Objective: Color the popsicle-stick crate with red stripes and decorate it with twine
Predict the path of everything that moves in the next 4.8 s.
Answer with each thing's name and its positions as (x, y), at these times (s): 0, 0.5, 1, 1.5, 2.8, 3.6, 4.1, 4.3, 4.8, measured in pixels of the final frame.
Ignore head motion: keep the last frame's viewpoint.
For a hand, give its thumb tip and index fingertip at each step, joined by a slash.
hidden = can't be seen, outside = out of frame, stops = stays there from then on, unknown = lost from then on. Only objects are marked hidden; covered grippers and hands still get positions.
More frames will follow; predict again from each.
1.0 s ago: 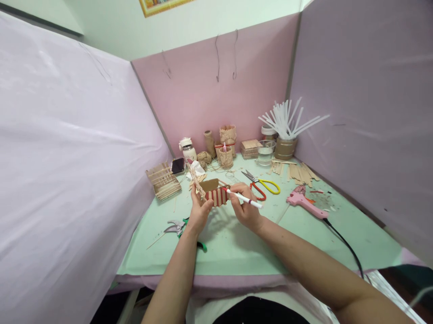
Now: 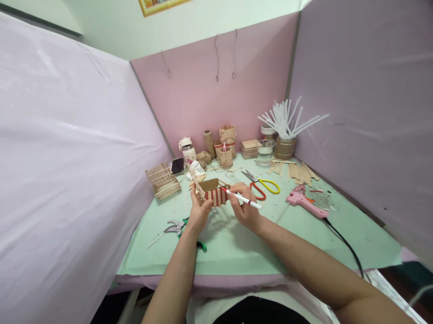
left hand: (212, 197)/(196, 178) (212, 197)/(195, 179) (212, 197)/(196, 179) (209, 195)/(198, 179) (209, 195)/(198, 180) (210, 195)/(197, 180) (209, 194)/(196, 180) stops
right hand: (232, 195)/(229, 193) (235, 192)/(234, 192) (235, 192)/(233, 192) (233, 193)/(232, 195) (231, 194)/(227, 192) (231, 193)/(228, 193) (230, 195)/(227, 197) (228, 197)/(228, 202) (236, 192)/(233, 193)

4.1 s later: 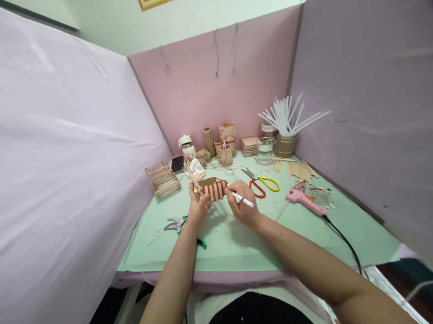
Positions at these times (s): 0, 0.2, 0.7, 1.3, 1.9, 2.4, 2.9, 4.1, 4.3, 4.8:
white marker with red tip: (240, 198) (237, 198) (247, 196) (250, 185) (248, 185) (245, 188) (246, 187) (242, 189) stops
right hand: (229, 193)/(227, 194) (227, 195)/(228, 200) (236, 189)/(233, 190) (239, 180)/(238, 186) (238, 181)/(236, 186) (235, 184)/(234, 190) (236, 183)/(233, 186) stops

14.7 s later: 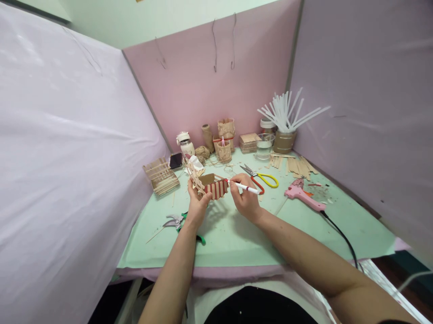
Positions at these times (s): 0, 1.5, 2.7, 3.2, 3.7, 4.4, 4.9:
white marker with red tip: (243, 186) (240, 189) (241, 190) (240, 189) (244, 189) (238, 180) (244, 176)
left hand: (209, 192)/(192, 175) (208, 189)/(193, 175) (203, 185)/(201, 176) (204, 186)/(198, 175) (202, 185)/(201, 175) (184, 183)/(205, 175) (195, 184)/(206, 178)
right hand: (232, 182)/(231, 185) (229, 186)/(228, 191) (231, 186)/(227, 184) (230, 185)/(227, 184) (235, 185)/(233, 189) (229, 176)/(229, 175) (233, 169)/(232, 174)

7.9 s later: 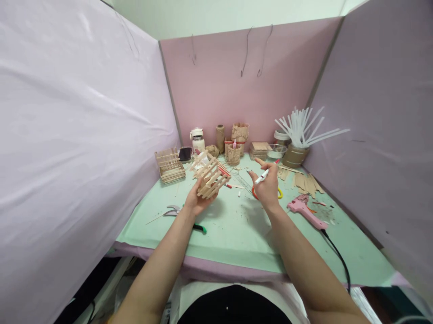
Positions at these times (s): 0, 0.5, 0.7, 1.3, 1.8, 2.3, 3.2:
red-striped popsicle-stick crate: (211, 178) (224, 187) (225, 188) (229, 192) (227, 189) (232, 203) (231, 207)
white marker with red tip: (265, 175) (257, 178) (254, 180) (263, 177) (260, 179) (269, 171) (259, 183)
left hand: (202, 176)/(211, 177) (219, 185)/(217, 184) (220, 186)/(219, 186) (222, 189)/(223, 189) (223, 188)/(221, 188) (223, 195)/(228, 196) (220, 196)/(234, 202)

